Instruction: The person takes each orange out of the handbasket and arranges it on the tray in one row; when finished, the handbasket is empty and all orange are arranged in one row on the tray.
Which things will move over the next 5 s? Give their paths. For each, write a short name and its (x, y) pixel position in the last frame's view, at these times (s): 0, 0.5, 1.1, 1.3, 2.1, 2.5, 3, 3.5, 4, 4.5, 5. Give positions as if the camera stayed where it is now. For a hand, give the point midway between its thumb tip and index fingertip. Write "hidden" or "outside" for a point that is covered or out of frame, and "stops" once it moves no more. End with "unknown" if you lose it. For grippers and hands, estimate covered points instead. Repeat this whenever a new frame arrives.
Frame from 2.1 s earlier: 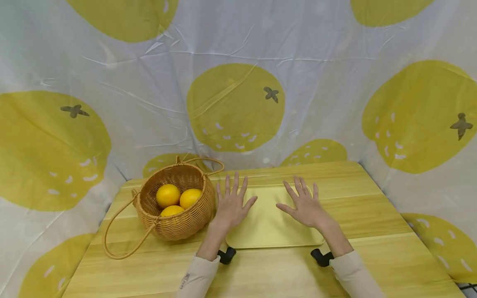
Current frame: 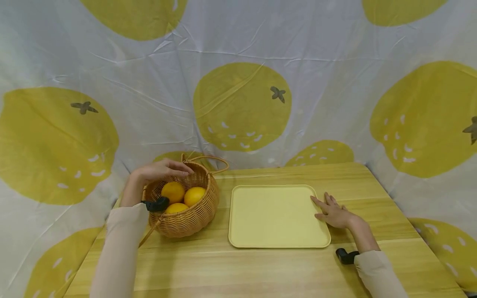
orange: (195, 197) (195, 197) (195, 196) (195, 197) (194, 196) (194, 196) (193, 188) (192, 175) (212, 169) (244, 186) (247, 196)
left hand: (185, 174) (191, 187) (194, 194) (194, 194) (195, 194) (195, 193) (193, 184) (185, 171) (206, 168) (241, 187) (244, 194)

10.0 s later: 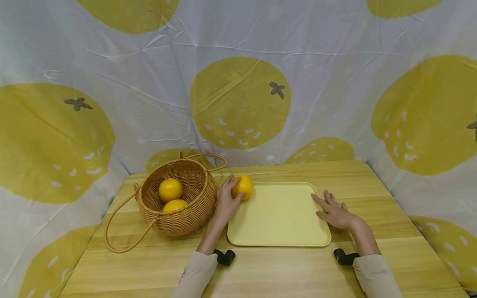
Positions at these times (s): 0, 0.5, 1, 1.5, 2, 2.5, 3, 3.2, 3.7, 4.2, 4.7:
orange: (170, 190) (170, 190) (170, 190) (170, 190) (170, 190) (170, 190) (176, 190) stops
left hand: (239, 186) (238, 184) (211, 159) (180, 149) (179, 171) (172, 186) (177, 185) stops

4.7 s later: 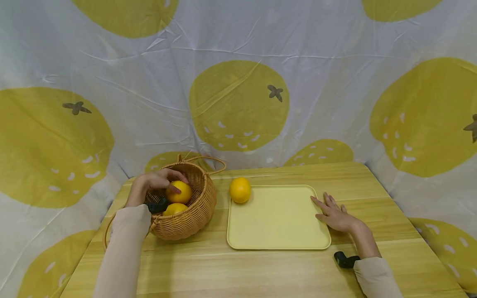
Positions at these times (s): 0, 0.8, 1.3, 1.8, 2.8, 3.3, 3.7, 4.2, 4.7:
orange: (179, 192) (183, 177) (198, 163) (239, 170) (267, 194) (266, 194) (264, 191) (261, 190) (260, 190)
left hand: (179, 188) (183, 172) (194, 157) (236, 166) (268, 191) (265, 192) (263, 188) (260, 188) (257, 188)

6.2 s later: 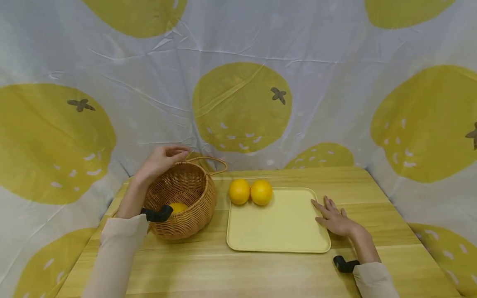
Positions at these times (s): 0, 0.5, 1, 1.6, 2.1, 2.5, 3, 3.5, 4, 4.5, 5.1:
orange: (177, 209) (177, 209) (177, 209) (177, 209) (183, 205) (187, 194) (187, 193) (189, 183) (194, 168) (230, 168) (275, 182)
left hand: (184, 152) (181, 162) (180, 199) (182, 207) (184, 201) (186, 188) (186, 187) (187, 176) (190, 162) (222, 161) (272, 178)

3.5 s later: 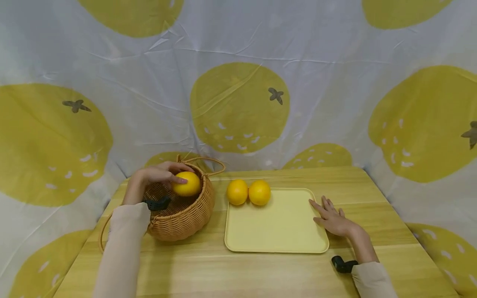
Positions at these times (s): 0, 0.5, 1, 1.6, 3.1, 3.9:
orange: (186, 184) (191, 169) (227, 169) (272, 183) (289, 196) hidden
left hand: (184, 177) (187, 162) (219, 162) (269, 178) (283, 194) unknown

